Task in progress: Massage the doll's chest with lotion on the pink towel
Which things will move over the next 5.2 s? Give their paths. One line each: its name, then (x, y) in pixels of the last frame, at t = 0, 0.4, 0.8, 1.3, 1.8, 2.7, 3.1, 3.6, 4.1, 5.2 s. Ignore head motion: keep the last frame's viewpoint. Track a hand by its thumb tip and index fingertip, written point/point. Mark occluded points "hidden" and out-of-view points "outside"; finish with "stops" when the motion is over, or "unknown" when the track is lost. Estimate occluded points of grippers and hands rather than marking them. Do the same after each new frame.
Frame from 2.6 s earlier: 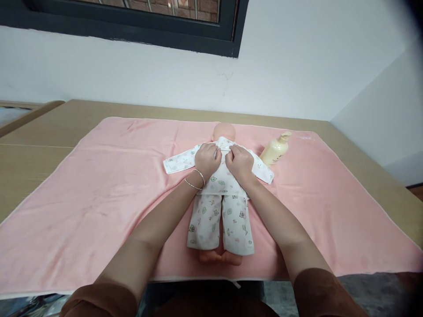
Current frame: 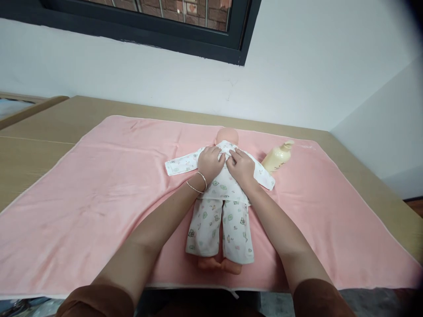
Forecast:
right hand: (231, 157)/(229, 151) (229, 155)/(229, 146) (233, 156)/(231, 150) (231, 156)/(228, 152) (230, 157)/(228, 150) (232, 156)/(231, 147) (231, 155)/(232, 143) (230, 158)/(233, 142) (224, 160)/(225, 146) (297, 150)/(302, 134)

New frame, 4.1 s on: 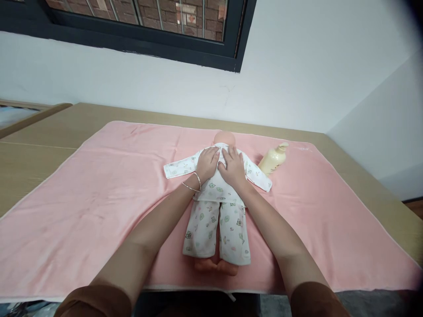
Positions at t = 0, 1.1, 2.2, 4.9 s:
left hand: (218, 152)/(222, 149) (219, 156)/(218, 151) (255, 146)/(267, 150) (246, 208)/(263, 213)
right hand: (221, 163)/(222, 149) (288, 152)/(293, 136) (281, 147)/(275, 148) (236, 208)/(230, 155)

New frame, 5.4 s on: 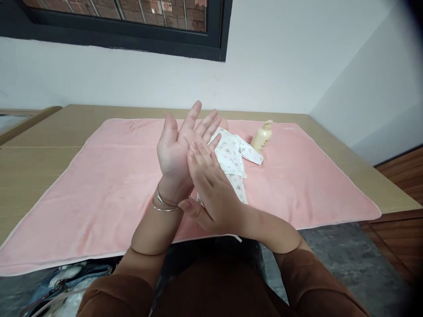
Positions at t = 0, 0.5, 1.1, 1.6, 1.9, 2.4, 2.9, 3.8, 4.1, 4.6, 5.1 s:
left hand: (166, 112)/(206, 101) (196, 119)/(208, 120) (202, 121)/(207, 123) (207, 133)/(212, 134) (209, 133)/(214, 135) (209, 135)/(213, 134) (210, 136)/(214, 134) (216, 139)/(215, 133) stops
right hand: (178, 204)/(185, 149) (212, 160)/(209, 145) (213, 139)/(209, 137) (213, 148)/(207, 144) (216, 143)/(217, 133) (212, 147)/(209, 137) (215, 142)/(216, 132) (220, 141)/(223, 132) stops

